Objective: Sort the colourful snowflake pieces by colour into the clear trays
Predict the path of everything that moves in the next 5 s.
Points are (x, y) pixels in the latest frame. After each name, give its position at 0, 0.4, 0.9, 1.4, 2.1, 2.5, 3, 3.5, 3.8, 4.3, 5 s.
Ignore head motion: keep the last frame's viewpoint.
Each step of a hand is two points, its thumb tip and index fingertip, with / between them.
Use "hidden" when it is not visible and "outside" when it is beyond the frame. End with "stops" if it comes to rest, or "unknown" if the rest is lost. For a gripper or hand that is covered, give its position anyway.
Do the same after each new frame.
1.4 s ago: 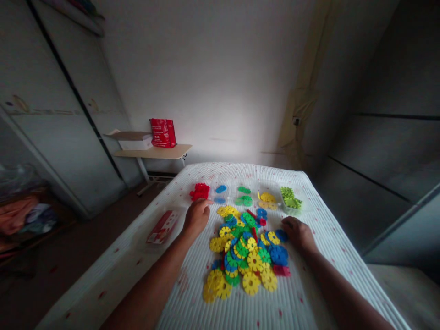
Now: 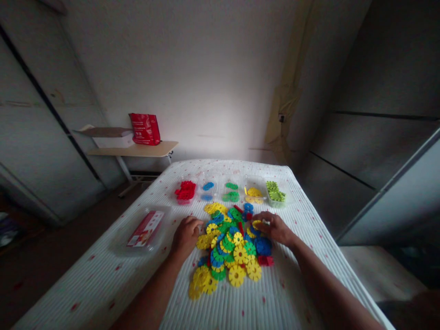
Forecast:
yellow snowflake piece: (257, 225) (260, 224) (259, 229) (261, 229) (261, 229) (253, 229) (255, 231) (256, 233) (259, 190) hidden hidden
right hand: (257, 223)/(254, 224) (260, 225)/(258, 225) (258, 225)/(258, 228) (268, 220)/(266, 221) (261, 227)/(252, 220) (259, 235)/(247, 223) unknown

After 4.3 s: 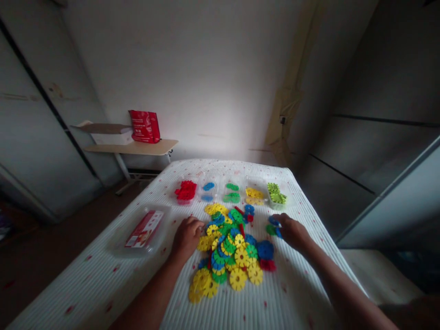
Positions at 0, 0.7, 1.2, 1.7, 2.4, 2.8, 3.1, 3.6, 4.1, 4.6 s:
blue snowflake piece: hidden hidden hidden hidden (216, 243) (216, 247) (207, 214) (209, 190) hidden hidden
left hand: (198, 228)/(205, 227) (196, 228)/(204, 226) (227, 259)/(225, 239) (211, 237)/(218, 227) (214, 247)/(224, 235) (212, 249)/(217, 246) (207, 214)/(204, 212) (204, 199)/(206, 196) (199, 220)/(202, 220) (199, 220)/(202, 219)
right hand: (278, 224)/(272, 219) (276, 226)/(269, 225) (273, 225)/(268, 227) (274, 225)/(269, 226) (274, 225)/(269, 226) (274, 225)/(269, 226) (273, 225)/(269, 226) (273, 225)/(269, 227) (262, 221)/(256, 219) (262, 221)/(257, 221)

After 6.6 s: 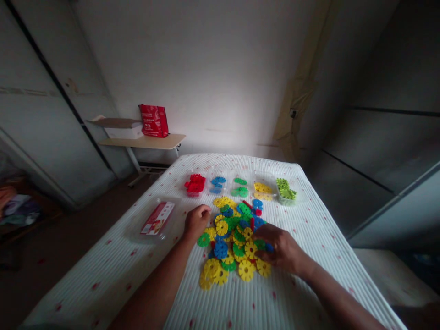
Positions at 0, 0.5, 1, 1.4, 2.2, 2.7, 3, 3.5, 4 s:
bunch of yellow snowflake pieces: (251, 249) (251, 235) (249, 235) (248, 233) (263, 269) (267, 231) (266, 184) hidden hidden
right hand: (258, 253)/(252, 242) (257, 243)/(253, 233) (247, 240)/(245, 230) (250, 236)/(245, 229) (270, 274)/(260, 269) (270, 240)/(261, 227) (263, 186)/(264, 180) (270, 207)/(270, 209) (275, 216)/(273, 218)

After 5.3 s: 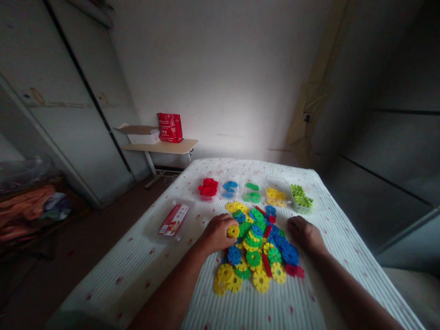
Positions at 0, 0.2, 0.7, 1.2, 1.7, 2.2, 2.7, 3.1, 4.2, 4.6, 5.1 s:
small yellow snowflake piece: (233, 231) (233, 231) (241, 226) (271, 193) hidden hidden hidden hidden hidden hidden hidden
green snowflake piece: hidden hidden hidden (241, 229) (241, 229) (241, 229) (238, 229) (257, 211) (254, 216) (266, 214) (259, 218)
left hand: (233, 239)/(239, 227) (234, 239)/(240, 226) (240, 235)/(241, 218) (233, 223)/(238, 214) (238, 238)/(241, 224) (230, 225)/(236, 220) (217, 219)/(225, 216) stops
right hand: (290, 224)/(287, 225) (290, 224)/(287, 225) (257, 225)/(255, 228) (270, 195)/(274, 204) (282, 205)/(280, 208) (278, 215)/(276, 217) (233, 237)/(237, 228) (253, 216)/(253, 210) (250, 220)/(250, 216) (264, 214)/(264, 212) (257, 222)/(258, 216)

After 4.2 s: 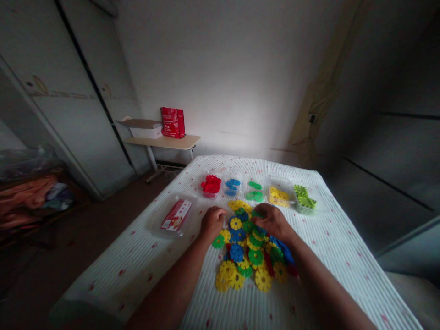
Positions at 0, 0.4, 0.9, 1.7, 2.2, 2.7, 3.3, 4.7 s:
green snowflake piece: (258, 214) (269, 214) (261, 217) (257, 215) (259, 211) (256, 191) hidden hidden
left hand: (220, 216)/(227, 215) (219, 216)/(227, 215) (220, 216)/(227, 215) (220, 216)/(227, 215) (221, 216)/(227, 215) (221, 216)/(227, 215) (236, 218)/(242, 216) (276, 220)/(281, 221)
right hand: (253, 219)/(253, 215) (268, 213)/(267, 212) (260, 221)/(261, 215) (255, 220)/(258, 215) (258, 214)/(258, 208) (263, 188)/(263, 180) (298, 224)/(294, 224) (297, 222)/(293, 224)

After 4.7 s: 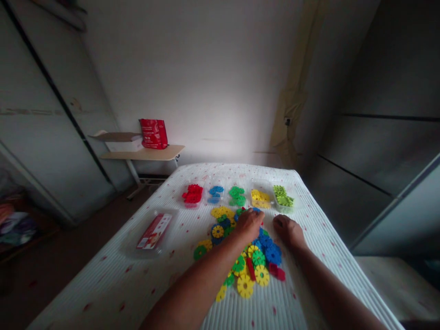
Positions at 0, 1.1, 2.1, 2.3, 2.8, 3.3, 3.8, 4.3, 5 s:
red snowflake piece: (261, 223) (192, 187) hidden hidden hidden hidden hidden hidden hidden
yellow snowflake piece: hidden hidden (228, 213) (228, 213) (228, 213) (225, 216) (238, 220) (259, 221) (260, 197)
left hand: (257, 222)/(262, 223) (190, 189)/(194, 184) (199, 228)/(206, 226) stops
right hand: (277, 222)/(274, 225) (276, 223)/(274, 226) (276, 223)/(275, 225) (276, 222)/(275, 225) (248, 221)/(239, 221) (223, 227)/(222, 216) (242, 217)/(235, 218) (258, 220)/(260, 220) (273, 196)/(268, 195)

